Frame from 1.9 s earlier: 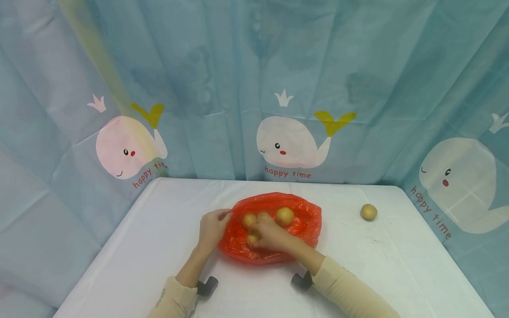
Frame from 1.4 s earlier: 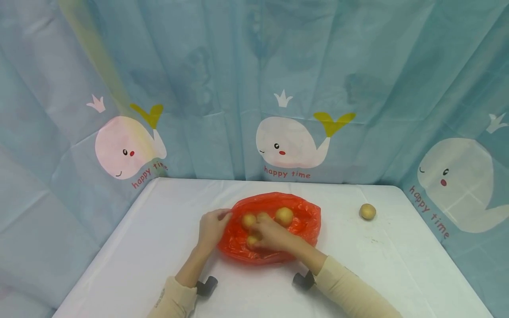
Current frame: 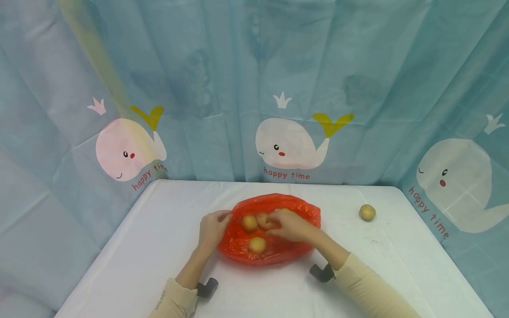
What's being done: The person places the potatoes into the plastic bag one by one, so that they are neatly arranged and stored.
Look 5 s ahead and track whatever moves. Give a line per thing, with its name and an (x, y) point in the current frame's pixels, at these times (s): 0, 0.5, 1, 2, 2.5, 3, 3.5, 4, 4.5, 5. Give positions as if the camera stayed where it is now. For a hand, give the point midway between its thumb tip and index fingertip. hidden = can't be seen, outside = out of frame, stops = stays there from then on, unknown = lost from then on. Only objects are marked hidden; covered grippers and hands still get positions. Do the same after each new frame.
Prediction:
right hand: (260, 231) (274, 219) (293, 206) (330, 196) (343, 197) (355, 201) (365, 205) (366, 208) stops

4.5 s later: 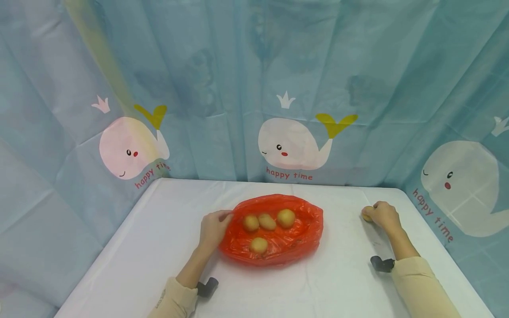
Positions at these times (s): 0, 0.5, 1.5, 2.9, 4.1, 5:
small yellow potato: (368, 214) (368, 213) (367, 214) (357, 199) (334, 193) (318, 198)
right hand: (369, 211) (368, 211) (367, 211) (352, 197) (330, 193) (313, 198)

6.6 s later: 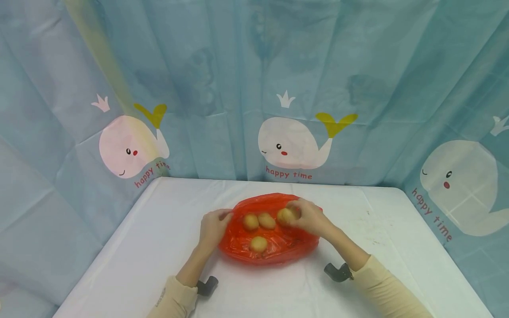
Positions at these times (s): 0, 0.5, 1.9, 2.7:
small yellow potato: (289, 216) (285, 222) (279, 234) (281, 234)
right hand: (282, 216) (276, 224) (270, 236) unknown

